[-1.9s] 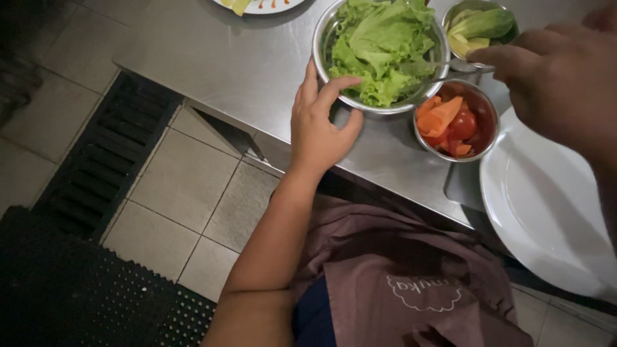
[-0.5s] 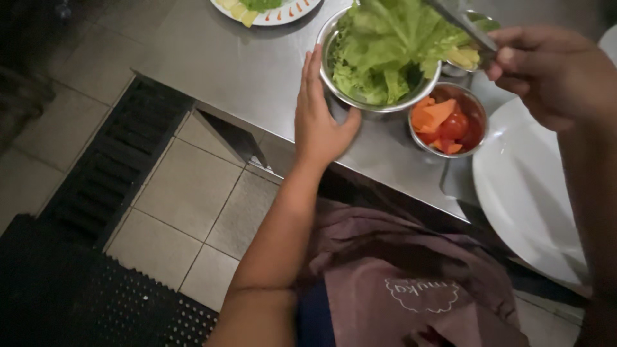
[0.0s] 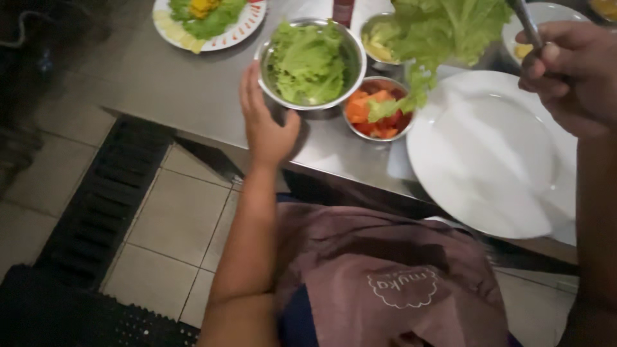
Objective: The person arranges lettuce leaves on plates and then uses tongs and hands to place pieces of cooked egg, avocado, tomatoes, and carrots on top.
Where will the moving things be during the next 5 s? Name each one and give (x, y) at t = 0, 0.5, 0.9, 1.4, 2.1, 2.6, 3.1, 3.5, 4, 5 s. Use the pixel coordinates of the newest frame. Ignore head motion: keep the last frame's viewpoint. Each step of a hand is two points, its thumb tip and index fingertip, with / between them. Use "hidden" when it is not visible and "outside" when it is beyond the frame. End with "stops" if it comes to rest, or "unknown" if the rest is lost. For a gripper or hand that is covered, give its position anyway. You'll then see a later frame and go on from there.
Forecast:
metal tongs: (525, 21) (538, 105) (546, 161) (502, 190) (543, 199) (525, 185) (553, 200) (603, 102) (582, 121) (593, 117)
large torn lettuce leaf: (442, 34) (541, 89) (494, 131) (469, 147) (494, 165) (482, 144) (499, 154) (502, 158) (492, 156) (493, 161)
left hand: (291, 107)/(253, 64) (269, 117)/(238, 80) (346, 147)/(345, 121) (415, 170)/(437, 158) (460, 135)/(464, 126) (444, 112)/(452, 99) (472, 172)/(478, 146) (512, 113)/(522, 111) (514, 120)/(538, 107) (535, 150)/(524, 136)
right hand: (544, 48)/(526, 43) outside (577, 174)/(563, 166) (542, 202)/(523, 191) (575, 219)/(557, 197) (548, 204)/(534, 182) (590, 222)/(579, 199) outside outside/(612, 128) outside

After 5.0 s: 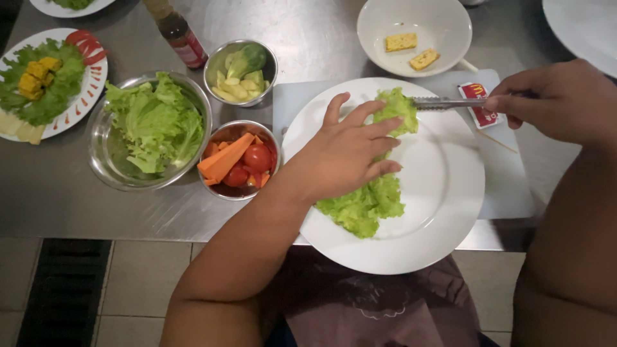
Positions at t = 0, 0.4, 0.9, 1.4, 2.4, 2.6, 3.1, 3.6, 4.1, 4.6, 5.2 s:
metal tongs: (458, 102) (466, 117) (457, 101) (440, 120) (425, 129) (427, 130) (428, 121) (438, 125) (447, 130) (433, 123) (451, 127)
left hand: (395, 169)/(389, 151) (397, 159)/(384, 130) (388, 141)/(373, 141) (339, 134)/(342, 135) (347, 126)/(350, 111) (342, 120)/(350, 106) (335, 124)/(348, 122) (343, 133)/(361, 131) (338, 131)/(351, 126) stops
right hand: (490, 102)/(494, 108) (501, 114)/(511, 121) (484, 108)/(491, 103) (461, 121)/(471, 114) (447, 131)/(456, 127) (450, 131)/(457, 128) (452, 122)/(458, 119) (469, 124)/(480, 123) (478, 130)/(484, 131) (458, 124)/(465, 118) (480, 127)/(488, 128)

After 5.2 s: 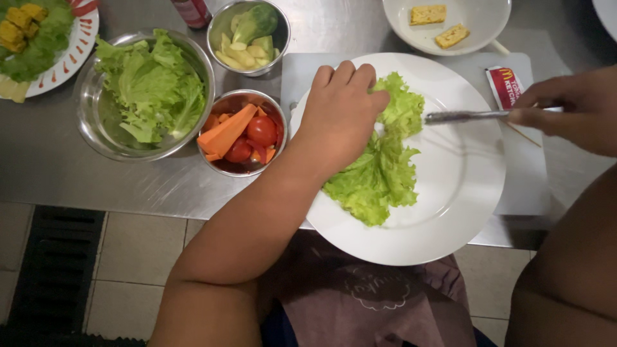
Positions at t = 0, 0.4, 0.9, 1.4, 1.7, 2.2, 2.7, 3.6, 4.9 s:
metal tongs: (477, 116) (474, 101) (467, 69) (471, 40) (456, 31) (268, 82) (202, 69) (207, 70) (476, 124)
small lettuce leaf: hidden hidden hidden hidden hidden hidden (189, 96) (181, 101) (438, 147)
left hand: (359, 114)/(373, 109) (370, 119)/(390, 115) (376, 101)/(385, 91) (375, 129)/(380, 120) (183, 169)/(154, 146) (135, 136)/(94, 116) (155, 141)/(91, 105) (159, 142)/(97, 108) (357, 192)/(367, 179)
right hand: (510, 117)/(518, 119) (509, 102)/(515, 101) (502, 85)/(502, 82) (498, 73)/(498, 66) (489, 56)/(490, 48) (296, 88)/(294, 69) (228, 53)/(207, 50) (234, 38)/(228, 40) (534, 114)/(517, 113)

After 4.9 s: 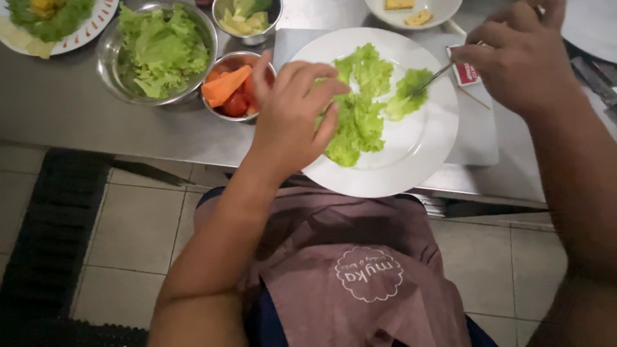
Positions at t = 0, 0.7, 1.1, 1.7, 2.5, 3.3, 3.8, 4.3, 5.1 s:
metal tongs: (440, 73) (437, 62) (449, 60) (468, 57) (459, 53) (434, 49) (476, 21) outside (289, 16)
small lettuce leaf: (409, 93) (405, 83) (411, 80) (417, 84) (418, 78) stops
left hand: (334, 107)/(341, 93) (376, 100)/(369, 82) (374, 87)/(376, 70) (356, 67)/(378, 50) (353, 73)/(381, 59) (356, 76)/(382, 58) (360, 69)/(383, 52) (342, 50)/(358, 31) (171, 85)/(125, 61)
right hand: (484, 59)/(471, 60) (472, 49)/(457, 47) (479, 53)/(466, 48) (501, 50)/(496, 42) (487, 52)/(482, 38) (456, 53)/(454, 45) (479, 35)/(476, 24) (509, 22)/(505, 10) (316, 11)/outside

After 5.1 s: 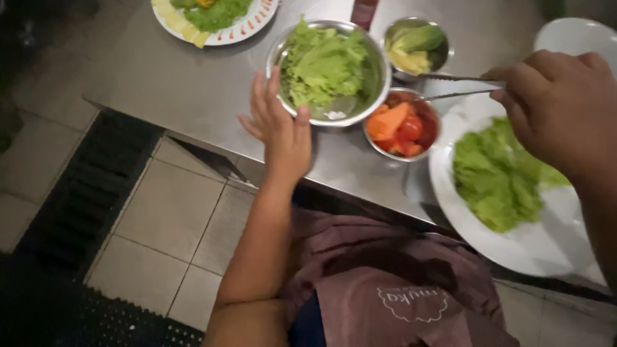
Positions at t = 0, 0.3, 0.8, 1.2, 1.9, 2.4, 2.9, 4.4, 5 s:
metal tongs: (461, 87) (404, 72) (391, 46) (430, 27) (369, 48) (516, 99) outside (580, 202) (568, 204)
medium lettuce leaf: (328, 66) (328, 66) (328, 66) (328, 66) (338, 79) (467, 36) outside (544, 233) (539, 230)
left hand: (308, 108)/(274, 73) (304, 103)/(272, 68) (305, 105)/(275, 67) (306, 111)/(278, 74) (309, 114)/(279, 76) (315, 111)/(288, 74) (298, 113)/(274, 83) (499, 265)/(497, 247) (502, 263)/(505, 246)
right hand: (496, 93)/(499, 81) (434, 71)/(427, 56) (418, 45)/(406, 41) (464, 43)/(454, 37) (399, 40)/(394, 40) (458, 52)/(450, 62) outside outside (610, 203)/(605, 205)

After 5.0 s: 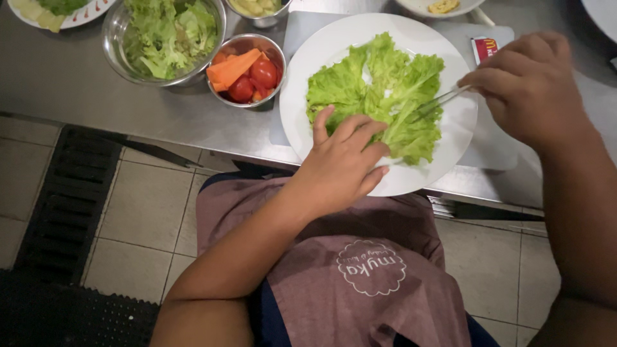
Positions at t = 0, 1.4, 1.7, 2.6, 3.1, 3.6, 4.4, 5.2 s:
metal tongs: (446, 97) (456, 94) (445, 91) (465, 85) (448, 85) (457, 63) outside outside
medium lettuce leaf: (410, 130) (425, 108) (426, 106) (425, 107) (422, 114) (425, 104) stops
left hand: (384, 172)/(384, 156) (398, 91)/(407, 85) (401, 92)/(412, 84) (401, 97)/(412, 65) (379, 61)/(385, 59) (356, 38)/(375, 14) (374, 17)/outside (377, 24)/outside
right hand: (481, 84)/(475, 88) (480, 83)/(478, 71) (472, 86)/(470, 76) (475, 91)/(472, 75) (468, 82)/(466, 69) (469, 70)/(468, 52) (529, 5)/outside outside

